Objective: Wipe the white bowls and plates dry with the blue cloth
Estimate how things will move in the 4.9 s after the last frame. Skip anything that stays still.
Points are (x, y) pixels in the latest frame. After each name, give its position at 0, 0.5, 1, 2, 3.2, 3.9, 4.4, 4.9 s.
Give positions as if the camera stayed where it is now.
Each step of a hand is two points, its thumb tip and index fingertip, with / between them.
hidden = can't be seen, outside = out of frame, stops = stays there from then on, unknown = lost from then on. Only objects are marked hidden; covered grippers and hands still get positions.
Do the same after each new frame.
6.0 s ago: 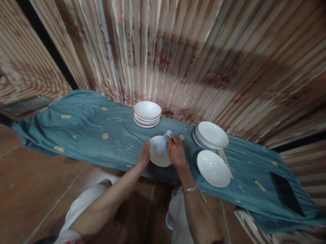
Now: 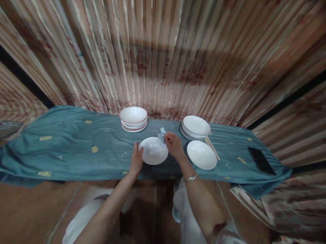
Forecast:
light blue cloth: (162, 135) (167, 134) (165, 135) (155, 148) (144, 142) (157, 145) (154, 154) (146, 151)
left hand: (142, 146)/(139, 140) (158, 164)/(162, 163) (157, 159)/(161, 157) (152, 162)/(142, 143) (152, 162)/(138, 142) stops
right hand: (165, 137)/(161, 138) (171, 133)/(167, 136) (170, 133)/(166, 137) (158, 149)/(156, 152) (146, 143)/(143, 142) (159, 147)/(158, 149) (154, 155)/(151, 159) (147, 153)/(141, 154)

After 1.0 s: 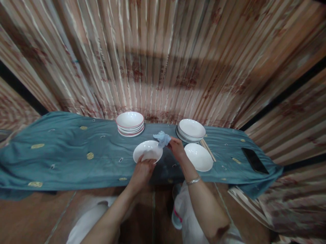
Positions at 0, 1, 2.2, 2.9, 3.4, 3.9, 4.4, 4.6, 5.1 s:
light blue cloth: (162, 139) (152, 152) (141, 146) (155, 149) (151, 158) (143, 156) (147, 152) (150, 155) (147, 160)
left hand: (155, 163)/(158, 162) (150, 167)/(139, 147) (150, 167)/(135, 147) stops
right hand: (166, 136)/(163, 141) (155, 153)/(154, 156) (143, 148)/(140, 147) (157, 152)/(156, 154) (151, 159)/(149, 164) (145, 157)/(138, 159) (151, 156)/(147, 157) (152, 157)/(151, 160) (146, 160)/(141, 163)

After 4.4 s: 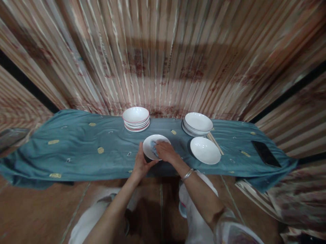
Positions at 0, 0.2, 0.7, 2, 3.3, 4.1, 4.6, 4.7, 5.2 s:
light blue cloth: (154, 146) (156, 149) (153, 153) (159, 146) (153, 145) (172, 138) (173, 134) (173, 134) (146, 141)
left hand: (157, 160)/(141, 141) (157, 160)/(141, 141) (157, 160)/(142, 142) (158, 160)/(142, 141) (157, 159)/(141, 141) (163, 161)/(167, 157) (155, 147)/(156, 149) (154, 146)/(155, 149) (148, 143)/(149, 143)
right hand: (157, 150)/(154, 150) (158, 150)/(158, 153) (153, 153)/(148, 157) (163, 151)/(162, 153) (153, 150)/(150, 148) (173, 133)/(171, 135) (175, 131)/(172, 129) (175, 130)/(171, 129) (147, 150)/(142, 140)

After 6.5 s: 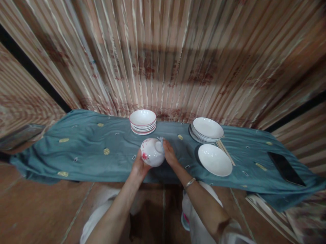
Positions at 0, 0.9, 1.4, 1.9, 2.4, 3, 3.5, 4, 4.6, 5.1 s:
white bowl with red flower pattern: (152, 152) (151, 152) (155, 150) (160, 150) (160, 152) (158, 151) (154, 153) (152, 154) (152, 154) (155, 153)
light blue cloth: (161, 142) (152, 157) (145, 151) (152, 144) (164, 138) (167, 138) (163, 145) (163, 147) (158, 155) (149, 155)
left hand: (143, 147)/(148, 144) (140, 148)/(149, 143) (141, 149)/(150, 146) (146, 146)/(154, 143) (148, 145)/(156, 144) (145, 146)/(155, 143) (142, 149)/(151, 143) (140, 151)/(150, 145) stops
right hand: (163, 140)/(159, 138) (151, 165)/(152, 150) (148, 163)/(141, 155) (152, 154)/(147, 145) (165, 143)/(160, 136) (168, 141)/(164, 136) (166, 143)/(163, 139) (162, 151)/(164, 142) (154, 165)/(160, 149) (149, 166)/(145, 155)

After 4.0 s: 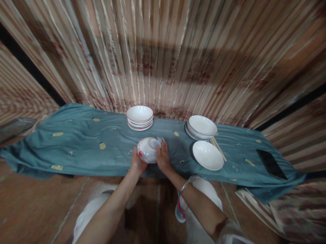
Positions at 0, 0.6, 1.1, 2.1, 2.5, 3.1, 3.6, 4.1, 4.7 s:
white bowl with red flower pattern: (148, 150) (149, 149) (151, 149) (156, 148) (158, 148) (153, 152) (151, 151) (150, 149) (153, 148)
light blue cloth: (159, 143) (154, 150) (145, 150) (160, 133) (164, 134) (163, 142) (162, 148) (156, 154) (142, 149)
right hand: (158, 146)/(160, 138) (150, 159)/(156, 144) (145, 160)/(141, 150) (162, 136)/(157, 132) (167, 134)/(162, 132) unknown

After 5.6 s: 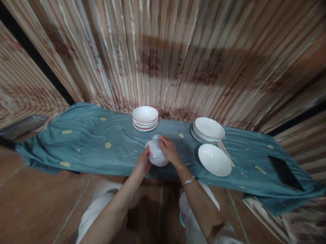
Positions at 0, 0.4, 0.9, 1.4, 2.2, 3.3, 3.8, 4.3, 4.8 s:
light blue cloth: (156, 139) (161, 141) (165, 147) (154, 149) (160, 145) (162, 146) (165, 147) (157, 152) (155, 145)
left hand: (149, 146)/(153, 143) (148, 147)/(152, 144) (147, 146)/(152, 143) (148, 146)/(153, 143) (149, 145)/(152, 143) (152, 143)/(155, 143) (150, 145)/(154, 143) (151, 144)/(155, 143) (156, 142)/(156, 148)
right hand: (159, 140)/(153, 139) (164, 138)/(159, 140) (164, 153)/(165, 142) (160, 156)/(154, 145) (164, 148)/(160, 142) (164, 148)/(161, 140) (168, 149)/(163, 146) (163, 156)/(157, 148) (160, 145)/(155, 141)

